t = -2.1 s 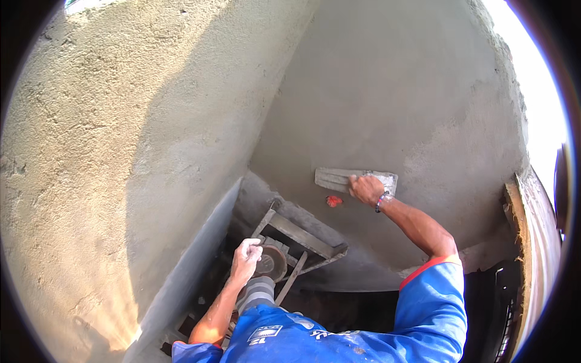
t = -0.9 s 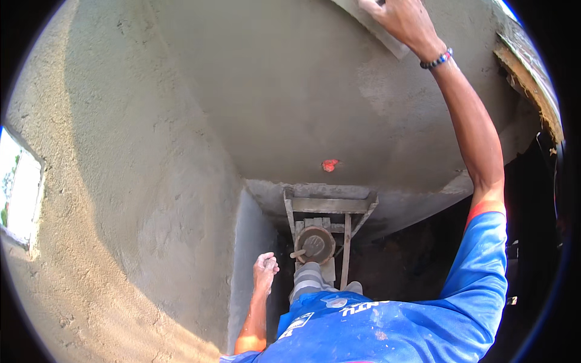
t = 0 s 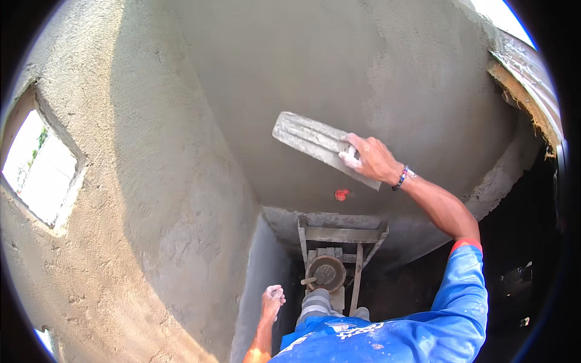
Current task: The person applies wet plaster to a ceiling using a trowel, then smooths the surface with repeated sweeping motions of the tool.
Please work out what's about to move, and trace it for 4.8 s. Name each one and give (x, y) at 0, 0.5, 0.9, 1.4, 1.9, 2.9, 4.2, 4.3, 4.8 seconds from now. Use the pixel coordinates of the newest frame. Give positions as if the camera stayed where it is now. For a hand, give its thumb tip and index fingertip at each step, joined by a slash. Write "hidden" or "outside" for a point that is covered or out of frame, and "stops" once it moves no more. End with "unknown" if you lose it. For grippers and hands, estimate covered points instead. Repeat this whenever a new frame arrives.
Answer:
long metal plastering trowel: (329, 148) (315, 101) outside (351, 164) (294, 40) (273, 91) (337, 217) (331, 222) (302, 221)
left hand: (281, 290)/(281, 288) (296, 273)/(295, 270) (282, 286)/(281, 285) (294, 280)/(292, 276) (274, 271)/(269, 265) (304, 265)/(300, 258) (294, 304)/(289, 302) (293, 300)/(289, 298) (277, 312)/(271, 310)
right hand: (344, 156)/(347, 141) (317, 112)/(324, 102) outside (352, 170)/(353, 156) (296, 42)/(305, 30) (277, 100)/(278, 89) (342, 215)/(352, 213) (337, 229)/(344, 229) (306, 229)/(307, 225)

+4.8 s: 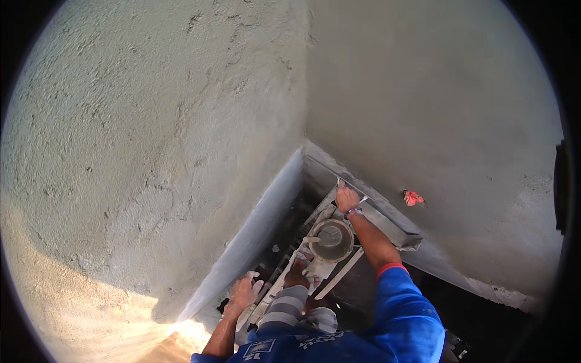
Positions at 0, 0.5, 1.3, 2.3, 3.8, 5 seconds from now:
long metal plastering trowel: (340, 179) (357, 147) (439, 102) hidden hidden (386, 225)
left hand: (261, 283)/(256, 274) (274, 273)/(269, 264) (286, 273)/(282, 263) (303, 268)/(299, 256) (307, 276)/(304, 264) (274, 287)/(271, 276)
right hand: (340, 191)/(343, 186) (347, 163)/(356, 161) (423, 162)/(447, 155) unknown

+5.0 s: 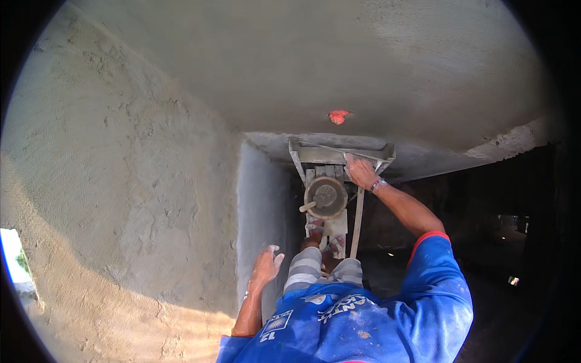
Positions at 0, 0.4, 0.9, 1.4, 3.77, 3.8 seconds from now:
long metal plastering trowel: (345, 152) (306, 146) (308, 130) (294, 92) (390, 267) (388, 275)
left hand: (282, 255)/(276, 248) (275, 280)/(268, 277) (277, 273)/(271, 270) (277, 261)/(271, 256) (329, 239)/(327, 234) (331, 239)/(330, 234)
right hand: (348, 168)/(351, 160) (312, 156)/(312, 152) (312, 140)/(314, 136) (296, 112)/(304, 105) (381, 275)/(387, 276) (379, 281)/(384, 282)

